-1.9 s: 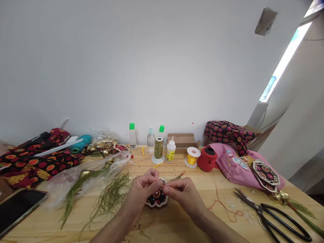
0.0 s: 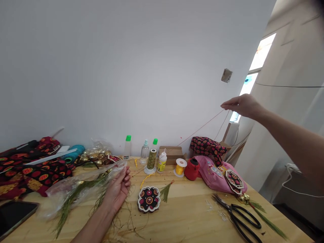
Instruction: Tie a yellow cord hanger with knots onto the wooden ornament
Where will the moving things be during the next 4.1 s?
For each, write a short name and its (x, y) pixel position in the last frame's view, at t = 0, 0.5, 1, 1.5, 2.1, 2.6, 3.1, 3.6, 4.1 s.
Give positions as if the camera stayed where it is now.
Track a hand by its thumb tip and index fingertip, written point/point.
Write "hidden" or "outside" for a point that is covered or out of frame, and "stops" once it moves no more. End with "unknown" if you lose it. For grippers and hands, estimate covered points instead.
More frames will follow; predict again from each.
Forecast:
thin red sewing thread: (200, 128) (211, 130) (228, 140) (185, 185) (181, 180) (185, 182) (185, 182) (185, 182) (176, 168)
left hand: (127, 170)/(128, 167) (125, 169)/(126, 167) (130, 170)/(131, 167) (145, 176)/(150, 172) (157, 183)/(156, 187) (154, 185)/(148, 192) (159, 189)/(160, 186) (153, 180)/(152, 185) (132, 167)/(129, 169)
right hand: (222, 107)/(223, 107) (250, 108)/(244, 114) (243, 125)/(248, 130) (149, 171)/(137, 183) (159, 186)/(155, 188) (160, 187)/(156, 189) (161, 187)/(156, 189) (160, 187)/(157, 192) (199, 163)/(199, 168)

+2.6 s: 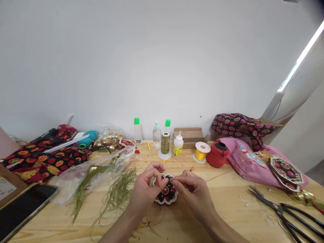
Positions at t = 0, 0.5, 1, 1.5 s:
thin red sewing thread: (210, 178) (210, 178) (211, 179) (196, 159)
left hand: (167, 178)/(159, 187) (172, 183)/(175, 180) (164, 172)/(164, 177) (137, 156)/(134, 158)
right hand: (174, 181)/(169, 182) (175, 181)/(169, 183) (175, 181)/(171, 186) (236, 154)/(233, 159)

